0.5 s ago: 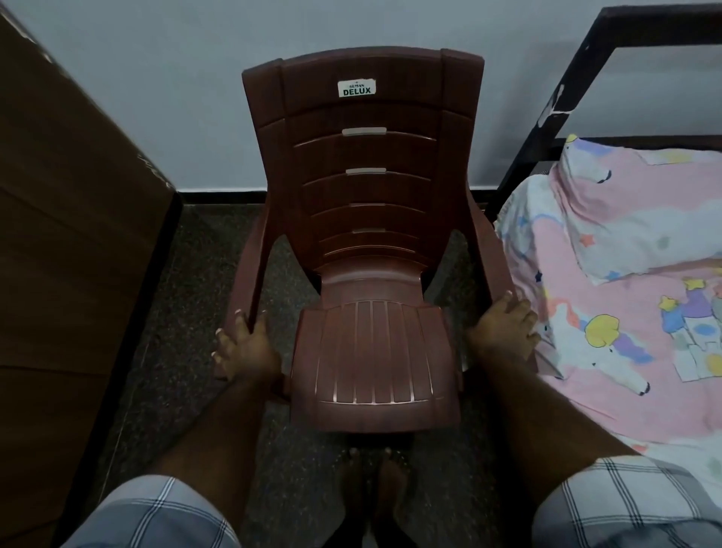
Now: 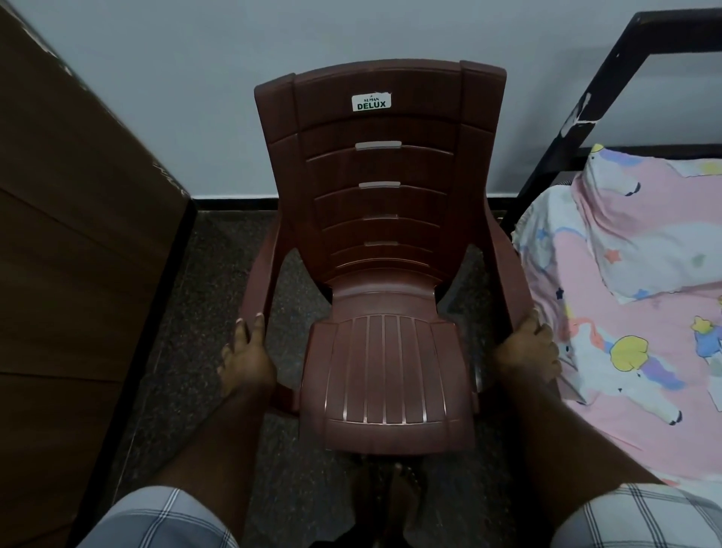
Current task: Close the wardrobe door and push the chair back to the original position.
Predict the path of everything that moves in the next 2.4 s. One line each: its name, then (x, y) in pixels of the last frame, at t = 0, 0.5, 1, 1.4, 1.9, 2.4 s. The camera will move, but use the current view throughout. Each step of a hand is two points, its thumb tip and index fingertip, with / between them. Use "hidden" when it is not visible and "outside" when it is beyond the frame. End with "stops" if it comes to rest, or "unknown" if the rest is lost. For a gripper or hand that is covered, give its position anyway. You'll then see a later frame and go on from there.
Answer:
maroon plastic armchair: (381, 269) (379, 265) (372, 214) (379, 145) (390, 128) (391, 124)
left hand: (257, 362)/(254, 314) (260, 346)/(253, 305) (249, 283)/(243, 247) (261, 223)/(256, 187) (290, 196)/(282, 163) (296, 189)/(289, 159)
right hand: (507, 342)/(536, 314) (501, 337)/(536, 312) (505, 277)/(535, 260) (497, 208)/(525, 194) (495, 179)/(523, 165) (489, 174)/(518, 157)

